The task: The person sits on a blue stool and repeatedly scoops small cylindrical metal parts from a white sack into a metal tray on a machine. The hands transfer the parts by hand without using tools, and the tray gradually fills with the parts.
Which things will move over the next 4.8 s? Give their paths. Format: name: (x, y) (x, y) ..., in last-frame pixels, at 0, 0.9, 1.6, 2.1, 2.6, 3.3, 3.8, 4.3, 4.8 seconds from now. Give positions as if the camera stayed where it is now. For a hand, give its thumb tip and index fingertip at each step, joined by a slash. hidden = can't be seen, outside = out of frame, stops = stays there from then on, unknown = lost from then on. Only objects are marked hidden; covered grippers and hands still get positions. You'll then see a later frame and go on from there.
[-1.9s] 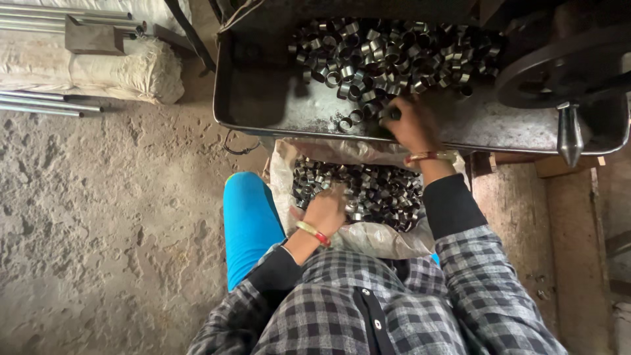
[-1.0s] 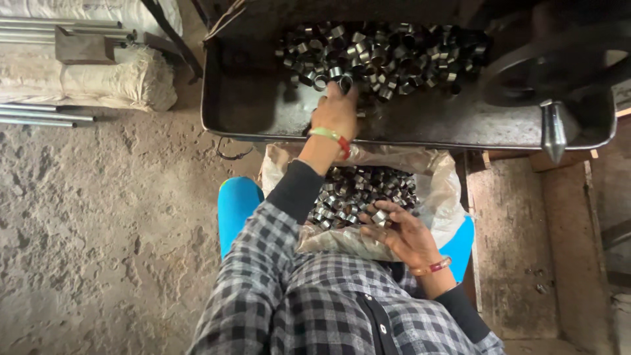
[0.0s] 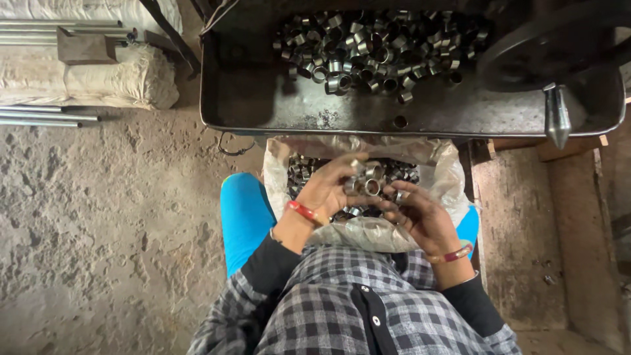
handful of metal rings: (398, 196) (397, 206) (411, 185) hidden hidden hidden hidden hidden hidden
handful of metal rings: hidden (337, 72) (354, 183) (366, 194) hidden hidden hidden hidden hidden
handful of metal rings: hidden hidden hidden hidden hidden (345, 86) (355, 128) (358, 188) hidden
handful of metal rings: hidden hidden hidden hidden hidden (429, 91) (443, 141) (431, 176) (403, 200)
left hand: (351, 167)/(365, 155) (340, 89)/(351, 71) (340, 157)/(361, 161) (348, 173)/(369, 173) (355, 111)/(345, 73) (356, 85)/(350, 63) (337, 113)/(359, 98) (365, 191)/(371, 168) (380, 127)/(380, 92)
right hand: (407, 196)/(396, 184) (405, 200)/(393, 194) (425, 185)/(411, 169) (428, 177)/(409, 148) (385, 110)/(431, 57) (414, 94)/(430, 92) (459, 127)/(440, 118) (456, 174)/(429, 160) (426, 185)/(401, 182)

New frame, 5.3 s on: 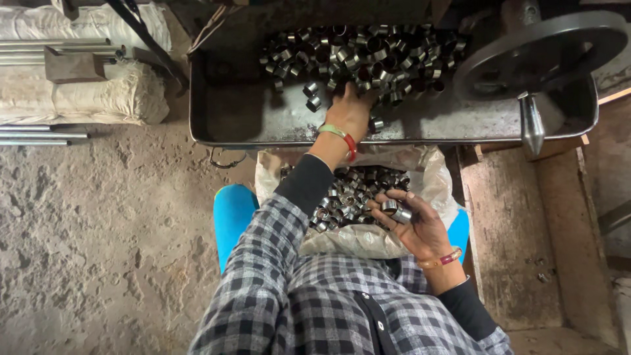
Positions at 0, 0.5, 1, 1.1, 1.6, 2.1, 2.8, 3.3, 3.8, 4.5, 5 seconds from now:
handful of metal rings: (350, 91) (347, 139) (346, 201) (344, 202) (350, 211) (343, 208) (344, 205) hidden hidden hidden hidden
handful of metal rings: hidden hidden hidden hidden hidden (390, 100) (379, 198) (447, 191) hidden hidden hidden
left hand: (359, 118)/(373, 93) (342, 132)/(350, 121) (353, 201)/(348, 198) (352, 200)/(348, 200) (344, 188)/(353, 193) (341, 185)/(351, 189) (337, 183)/(353, 179) (330, 174)/(333, 168) (400, 119)/(388, 95) (389, 111)/(373, 101) (360, 102)/(352, 62)
right hand: (411, 195)/(392, 194) (401, 202)/(388, 194) (399, 203)/(386, 195) (403, 199)/(387, 195) (370, 136)/(387, 106) (383, 107)/(389, 95) (384, 200)/(374, 186) (460, 197)/(451, 177) outside (628, 34)/outside (438, 80)/(465, 54)

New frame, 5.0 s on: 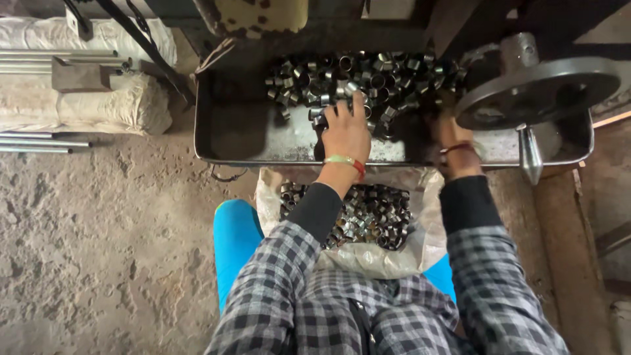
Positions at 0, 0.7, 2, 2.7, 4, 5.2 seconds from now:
handful of metal rings: (345, 95) (340, 109) (346, 226) (331, 251) (343, 265) hidden
handful of metal rings: hidden (431, 130) (438, 129) (446, 139) (366, 261) (382, 242)
left hand: (363, 129)/(355, 91) (356, 132)/(357, 122) (334, 204)/(357, 203) (330, 243)/(334, 229) (335, 247)/(348, 248) (326, 114)/(319, 92)
right hand: (439, 107)/(464, 84) (423, 132)/(441, 117) (429, 125)/(447, 116) (437, 142)/(453, 131) (358, 273)/(357, 249) (381, 227)/(370, 223)

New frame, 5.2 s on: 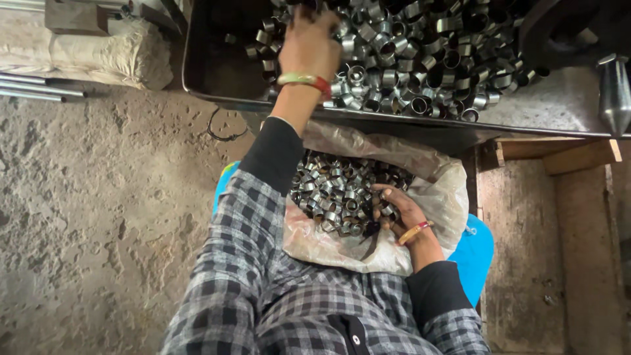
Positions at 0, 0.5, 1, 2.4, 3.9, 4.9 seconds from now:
handful of metal rings: (386, 208) (387, 205) (401, 191) hidden hidden hidden
handful of metal rings: (314, 14) (326, 71) (349, 204) hidden hidden hidden
handful of metal rings: hidden hidden hidden (268, 53) (294, 66) hidden
left hand: (336, 52)/(330, 24) (312, 50)/(323, 45) (342, 182)/(353, 185) (309, 96)/(282, 56) (289, 54)/(288, 39) (280, 68)/(268, 31)
right hand: (387, 191)/(374, 188) (389, 187)/(375, 187) (393, 200)/(397, 175) (384, 195)/(380, 192) (403, 208)/(388, 206) (403, 210)/(389, 208)

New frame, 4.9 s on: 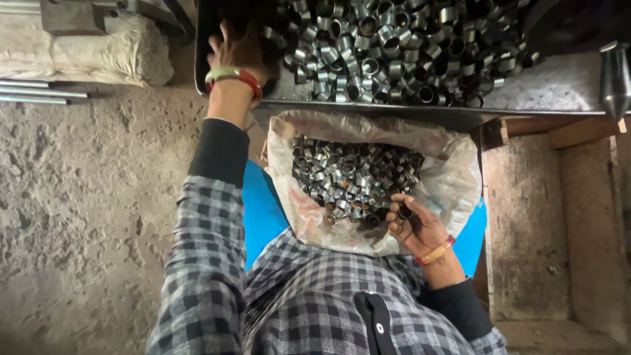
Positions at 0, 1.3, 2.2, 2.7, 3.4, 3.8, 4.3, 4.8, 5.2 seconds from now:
dark metal ring: (405, 211) (416, 198) (417, 200) (408, 199) (411, 200) (411, 200) stops
handful of metal rings: hidden hidden (276, 72) (356, 146) hidden hidden hidden hidden hidden
handful of metal rings: hidden hidden hidden hidden hidden (275, 58) (320, 119) (361, 175) (344, 188)
left hand: (277, 58)/(261, 18) (335, 152)/(365, 151) (283, 66)/(283, 47) (341, 132)/(361, 121) (306, 82)/(285, 39) (284, 86)/(287, 56) (310, 105)/(318, 96) (346, 190)/(362, 165) (341, 196)/(349, 194)
right hand: (411, 199)/(396, 198) (426, 185)/(405, 178) (426, 188)/(411, 184) (417, 188)/(401, 184) (418, 190)/(403, 187) (418, 189)/(404, 187) (420, 190)/(405, 187) stops

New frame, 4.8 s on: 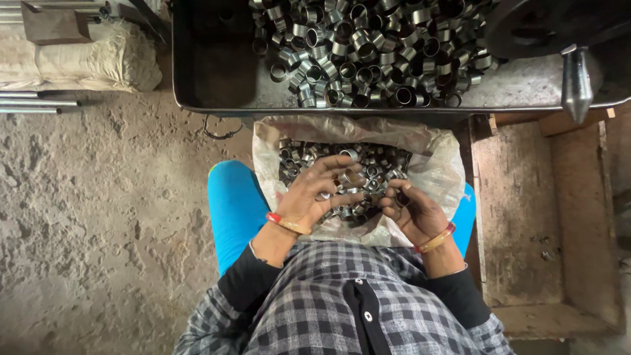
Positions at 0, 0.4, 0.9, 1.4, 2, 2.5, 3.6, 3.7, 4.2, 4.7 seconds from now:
handful of metal rings: (347, 173) (333, 186) hidden hidden hidden hidden hidden hidden hidden hidden
handful of metal rings: hidden hidden (353, 192) (346, 205) (343, 205) (357, 199) hidden hidden hidden hidden
handful of metal rings: hidden hidden hidden hidden hidden hidden hidden hidden (286, 68) (307, 108)
handful of metal rings: hidden hidden hidden hidden hidden hidden hidden hidden (483, 81) (479, 67)
left hand: (332, 189)/(347, 162) (330, 194)/(338, 191) (350, 201)/(351, 185) (340, 183)/(356, 193) (332, 179)/(351, 185) (345, 180)/(362, 178) (319, 106)/(297, 55) (317, 107)/(299, 59) (284, 65)/(275, 44) (295, 102)/(315, 81)
right hand: (409, 187)/(394, 184) (409, 189)/(395, 186) (386, 195)/(379, 177) (463, 79)/(514, 40) (498, 67)/(516, 49) (364, 202)/(364, 172) (452, 95)/(491, 55) (456, 95)/(490, 59) (468, 93)/(485, 65) (483, 84)/(490, 66)

